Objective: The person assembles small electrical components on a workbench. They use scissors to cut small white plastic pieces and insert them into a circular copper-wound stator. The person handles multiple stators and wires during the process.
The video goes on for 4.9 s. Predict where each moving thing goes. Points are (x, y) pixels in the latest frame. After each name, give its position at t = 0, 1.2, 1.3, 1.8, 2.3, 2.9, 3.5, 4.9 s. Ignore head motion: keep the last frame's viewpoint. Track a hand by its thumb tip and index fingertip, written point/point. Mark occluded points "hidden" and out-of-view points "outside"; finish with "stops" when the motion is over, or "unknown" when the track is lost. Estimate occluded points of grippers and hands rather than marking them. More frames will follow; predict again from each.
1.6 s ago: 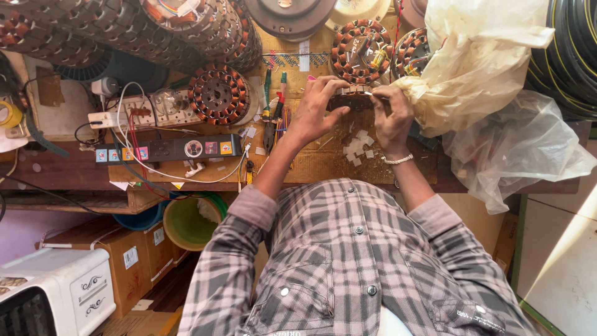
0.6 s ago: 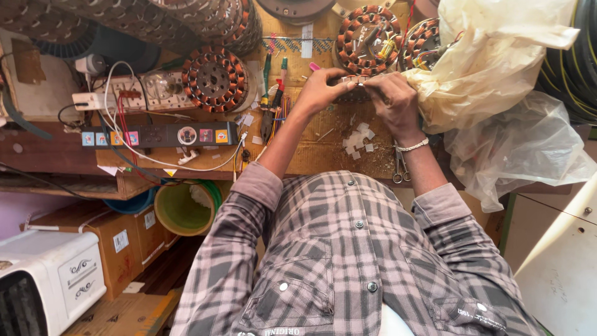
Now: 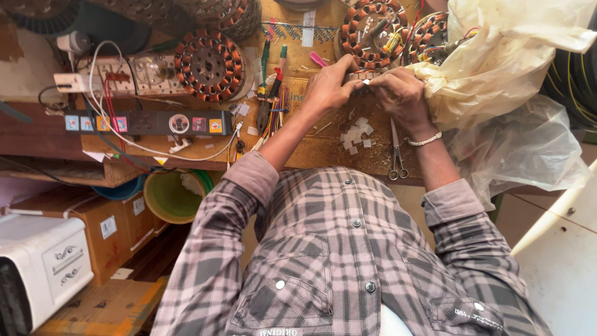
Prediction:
copper-wound stator with dark slotted rim: (363, 85) (367, 81) (369, 80) (360, 95) (359, 97) (357, 97) (364, 92) (364, 70)
left hand: (360, 84)/(352, 68) (363, 85)/(352, 68) (363, 86)/(354, 68) (356, 108)/(358, 88) (361, 106)/(353, 88) (360, 106)/(351, 91) (352, 104)/(358, 83) (268, 308)/(298, 253)
right hand: (372, 84)/(374, 82) (376, 91)/(370, 84) (374, 93)/(369, 83) (361, 108)/(366, 89) (361, 105)/(368, 83) (362, 103)/(366, 86) (375, 103)/(373, 83) (361, 124)/(356, 119)

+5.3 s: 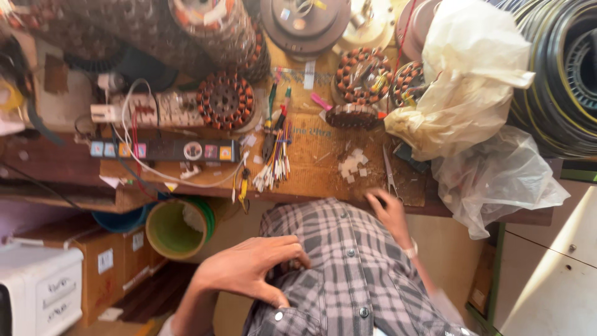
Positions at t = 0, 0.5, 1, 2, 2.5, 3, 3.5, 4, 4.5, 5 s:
metal scissors: (389, 175) (389, 175) (389, 175) (389, 175) (389, 175) (399, 178) (403, 181) (397, 201) (394, 206) (400, 201)
small white plastic square: hidden hidden hidden hidden hidden hidden (325, 154) (320, 165) (318, 195) (329, 176)
left hand: (287, 312)/(304, 263) (326, 241)/(324, 214) (321, 232)/(323, 210) (300, 277)/(313, 270) (322, 213)/(333, 197) (343, 168)/(348, 150) (326, 175)/(329, 155) (319, 186)/(316, 162) (310, 208)/(315, 195) (327, 177)/(327, 169)
right hand: (370, 197)/(368, 192) (352, 218)/(352, 216) (360, 227)/(360, 225) (371, 232)/(369, 230) (394, 208)/(394, 203) (389, 205)/(390, 197) (394, 208)/(404, 198) (390, 226)/(411, 206) (391, 229)/(409, 208) (389, 226)/(390, 215)

